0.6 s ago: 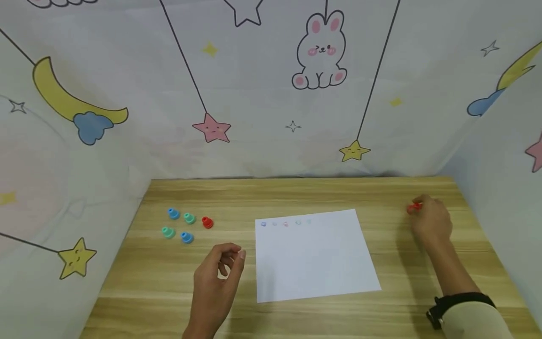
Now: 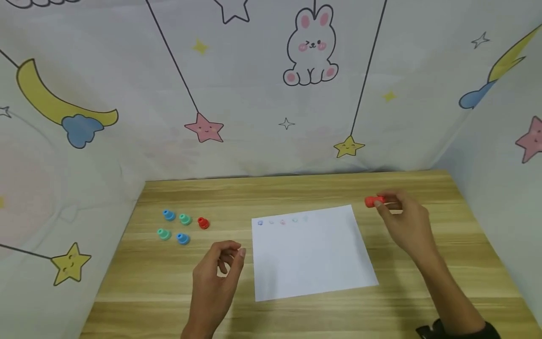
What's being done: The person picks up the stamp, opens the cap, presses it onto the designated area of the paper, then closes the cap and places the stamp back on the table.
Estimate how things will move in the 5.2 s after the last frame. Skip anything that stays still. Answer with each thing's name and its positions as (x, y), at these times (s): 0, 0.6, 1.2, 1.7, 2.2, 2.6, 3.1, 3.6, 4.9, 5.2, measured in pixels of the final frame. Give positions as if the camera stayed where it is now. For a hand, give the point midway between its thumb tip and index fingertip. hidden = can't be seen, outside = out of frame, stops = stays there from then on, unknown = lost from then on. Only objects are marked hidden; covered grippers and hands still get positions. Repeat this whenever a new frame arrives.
small red stamp: (375, 201) (306, 242) (293, 260) (305, 244) (316, 230) (324, 220) (320, 211) (314, 213) (308, 239) (299, 254)
red stamp cap: (368, 202) (298, 243) (286, 262) (276, 268) (265, 273) (257, 277) (243, 281) (240, 283) (266, 254) (283, 259)
left hand: (238, 247) (264, 253) (286, 261) (285, 271) unknown
right hand: (369, 198) (304, 238) (287, 256) (294, 271) unknown

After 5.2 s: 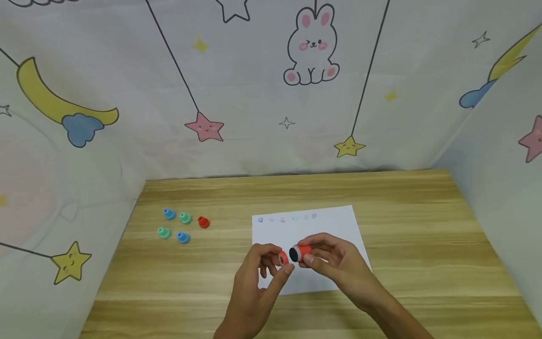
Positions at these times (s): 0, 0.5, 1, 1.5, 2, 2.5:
small red stamp: (300, 253) (296, 265) (294, 270) (284, 275) (254, 263) (208, 237)
red stamp cap: (283, 258) (286, 267) (283, 273) (287, 277) (259, 266) (212, 239)
left hand: (281, 255) (287, 267) (283, 273) (276, 273) (248, 258) (204, 234)
right hand: (297, 251) (291, 263) (287, 269) (278, 270) (278, 266) (286, 262)

